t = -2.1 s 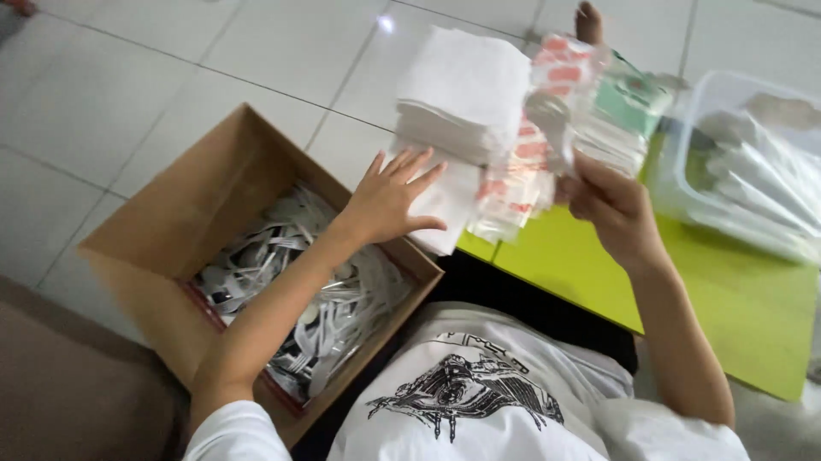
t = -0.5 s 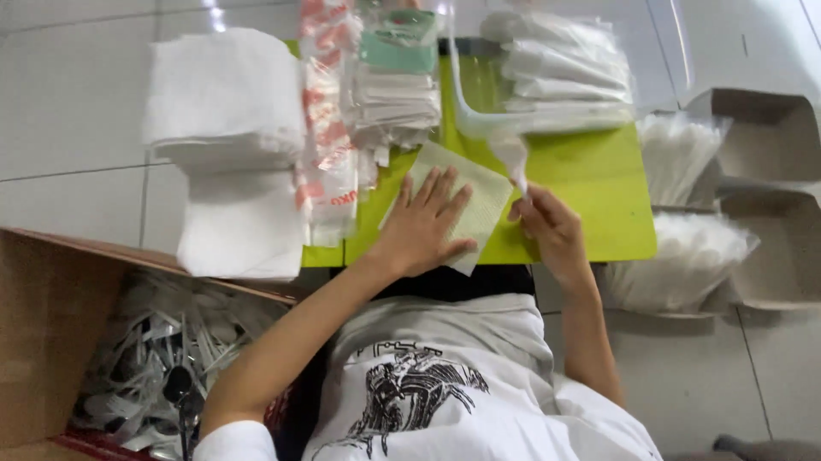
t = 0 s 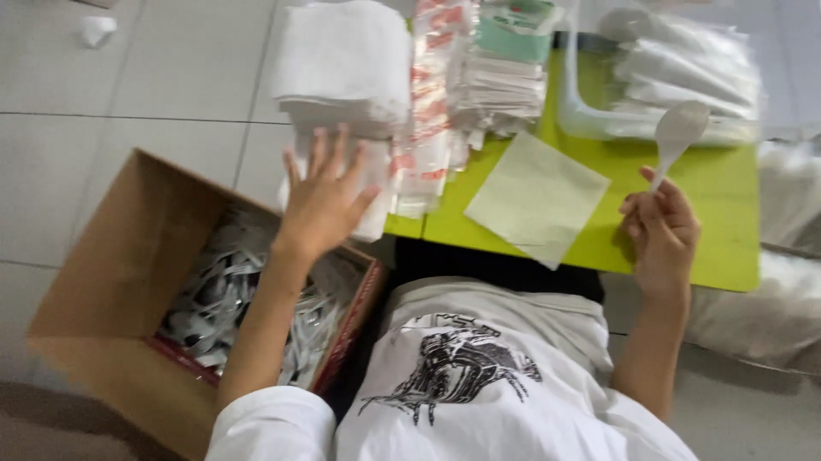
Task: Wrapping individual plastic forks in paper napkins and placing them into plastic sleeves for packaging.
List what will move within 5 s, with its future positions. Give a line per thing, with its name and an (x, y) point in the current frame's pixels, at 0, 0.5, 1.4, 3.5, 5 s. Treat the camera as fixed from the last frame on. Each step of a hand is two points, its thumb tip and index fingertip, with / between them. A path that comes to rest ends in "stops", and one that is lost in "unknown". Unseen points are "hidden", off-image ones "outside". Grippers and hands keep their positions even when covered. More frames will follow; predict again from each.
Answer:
white plastic fork and spoon: (671, 147) (664, 161) (584, 205) (549, 156) (644, 159)
white paper napkin: (538, 199) (538, 199) (538, 199) (491, 238) (514, 202)
white paper napkin: (353, 192) (335, 219) (525, 298) (496, 245) (516, 203)
left hand: (384, 190)/(366, 144) (341, 196)/(339, 168) (508, 313)/(540, 284) (468, 220)/(465, 225) (464, 195)/(455, 180)
right hand: (645, 197)/(645, 170) (638, 202)/(642, 180) (556, 283)/(553, 242) (531, 214)/(534, 203) (568, 188)/(599, 199)

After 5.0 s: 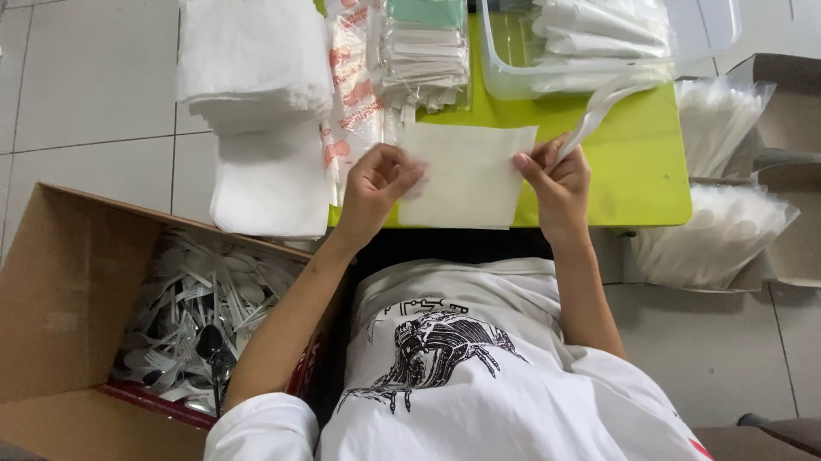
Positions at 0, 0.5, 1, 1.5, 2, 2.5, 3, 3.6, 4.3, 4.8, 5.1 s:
white plastic fork and spoon: (589, 120) (623, 116) (628, 117) (588, 110) (526, 114) (607, 105) (611, 89) (508, 144) (469, 206) stops
white paper napkin: (467, 177) (488, 178) (494, 172) (488, 176) (493, 186) (488, 169) (490, 172) (488, 171) (483, 164) stops
white paper napkin: (467, 177) (488, 178) (494, 172) (488, 178) (493, 186) (488, 169) (490, 172) (488, 171) (483, 164) stops
left hand: (416, 174)/(406, 160) (442, 219)/(437, 144) (438, 207)/(434, 139) (437, 205)/(433, 148) (457, 224)/(458, 199) (467, 214)/(454, 186) (475, 219)/(455, 182) (489, 225)/(474, 187) (456, 213)/(453, 210) (453, 202)/(459, 199) (450, 200)/(457, 196)
right hand: (519, 157)/(550, 165) (546, 148)/(580, 158) (554, 148)/(585, 159) (535, 145)/(568, 153) (516, 148)/(544, 146) (577, 137)/(581, 129) (596, 135)/(617, 109) (542, 163)/(534, 151) (518, 205)/(506, 205) (517, 199)/(509, 197) (515, 199)/(507, 196)

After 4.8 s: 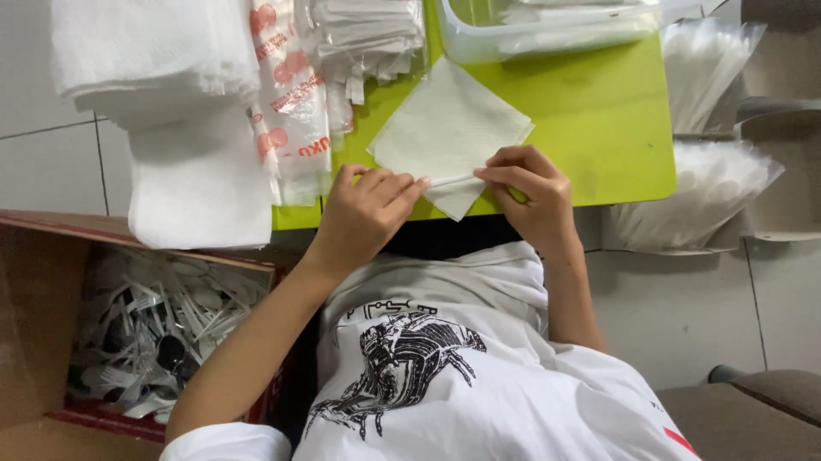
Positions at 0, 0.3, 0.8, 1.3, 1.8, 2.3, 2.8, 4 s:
white plastic fork and spoon: (443, 182) (439, 184) (441, 184) (441, 188) (437, 183) (431, 187) (430, 194) hidden
left hand: (418, 187)/(425, 183) (415, 184)/(422, 180) (411, 191)/(421, 183) (411, 194)/(422, 191) (406, 196)/(419, 189) (401, 193)/(423, 189) (395, 196)/(418, 193) (407, 198)/(431, 189)
right hand: (490, 179)/(481, 178) (488, 180)/(479, 177) (494, 179)/(484, 176) (496, 186)/(487, 181) (469, 212)/(482, 175) (452, 226)/(447, 163) (462, 199)/(462, 197) (460, 193)/(461, 188)

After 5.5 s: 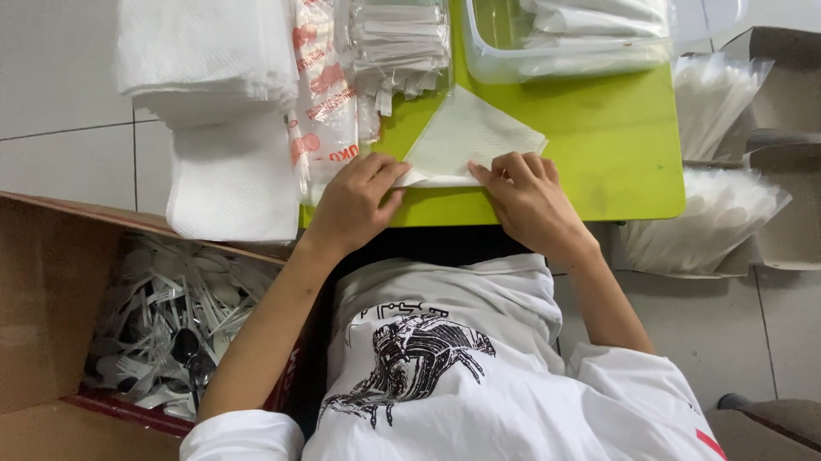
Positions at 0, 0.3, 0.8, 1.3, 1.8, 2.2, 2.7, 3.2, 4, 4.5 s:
white plastic fork and spoon: hidden (397, 174) (402, 185) (406, 195) (405, 190) (402, 189) (403, 194) (405, 185) (410, 169) (413, 186)
white paper napkin: (468, 145) (468, 150) (469, 159) (460, 172) (459, 172) (460, 178) hidden hidden hidden hidden
white paper napkin: (468, 145) (468, 152) (469, 162) (460, 174) (459, 174) (460, 180) (455, 188) (450, 184) (467, 174) (466, 183)
left hand: (402, 187)/(406, 168) (405, 178)/(399, 169) (410, 198)/(405, 174) (394, 189)/(393, 178) (402, 194)/(399, 182) (404, 197)/(399, 184) (396, 206)/(400, 185) (399, 194)/(388, 177) (409, 175)/(399, 169) (410, 200)/(410, 171)
right hand: (491, 190)/(476, 171) (500, 186)/(490, 177) (508, 187)/(497, 177) (500, 188)/(501, 175) (505, 183)/(499, 174) (498, 187)/(500, 177) (505, 181)/(505, 177) (504, 190)/(508, 177) (507, 186)/(514, 178) (512, 188)/(517, 177)

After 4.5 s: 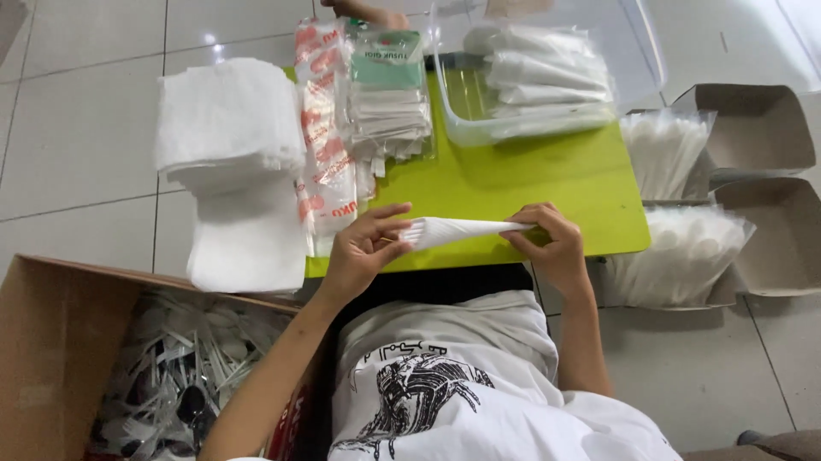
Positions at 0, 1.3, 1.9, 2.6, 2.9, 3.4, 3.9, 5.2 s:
white plastic fork and spoon: (413, 233) hidden (417, 229) (408, 225) (404, 220) (490, 146) (496, 109) (577, 124)
white paper napkin: (462, 229) (464, 228) (472, 226) (448, 232) (442, 232) (479, 187) (481, 161) (526, 163)
clear plastic sleeve: hidden hidden hidden hidden hidden (366, 203) (370, 203) (431, 241)
left hand: (411, 246)/(411, 219) (417, 253)/(414, 216) (419, 244)/(416, 220) (407, 232)/(404, 230) (401, 226)/(404, 224) (348, 244)/(360, 225) (382, 270)/(355, 213) (431, 219)/(416, 198)
right hand: (504, 233)/(509, 223) (515, 227)/(522, 212) (518, 229)/(523, 216) (489, 248)/(495, 236) (473, 257)/(475, 242) (468, 243)/(465, 235) (475, 219)/(464, 210) (484, 195)/(481, 192)

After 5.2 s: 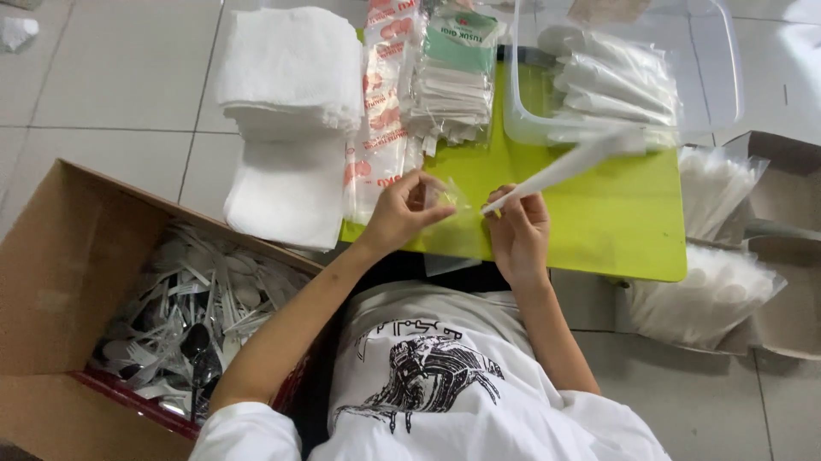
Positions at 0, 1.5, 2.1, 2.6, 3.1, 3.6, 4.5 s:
white plastic fork and spoon: (622, 138) (566, 203) (602, 182) (595, 213) (592, 209) hidden hidden
white paper napkin: (562, 170) (521, 191) (541, 188) (536, 209) (530, 206) (514, 191) (434, 221)
clear plastic sleeve: (452, 233) (447, 235) (448, 236) (461, 259) (432, 257) (417, 247) (445, 234)
left hand: (456, 211)/(443, 188) (458, 223)/(454, 201) (462, 214)/(461, 207) (476, 219)/(479, 215) (463, 219)/(462, 217) (449, 199)/(451, 190) (455, 198)/(449, 196)
right hand: (513, 196)/(511, 193) (470, 198)/(477, 189) (481, 211)/(487, 200) (479, 221)/(484, 211) (500, 223)/(523, 187) (588, 190)/(577, 167) (453, 175)/(446, 167)

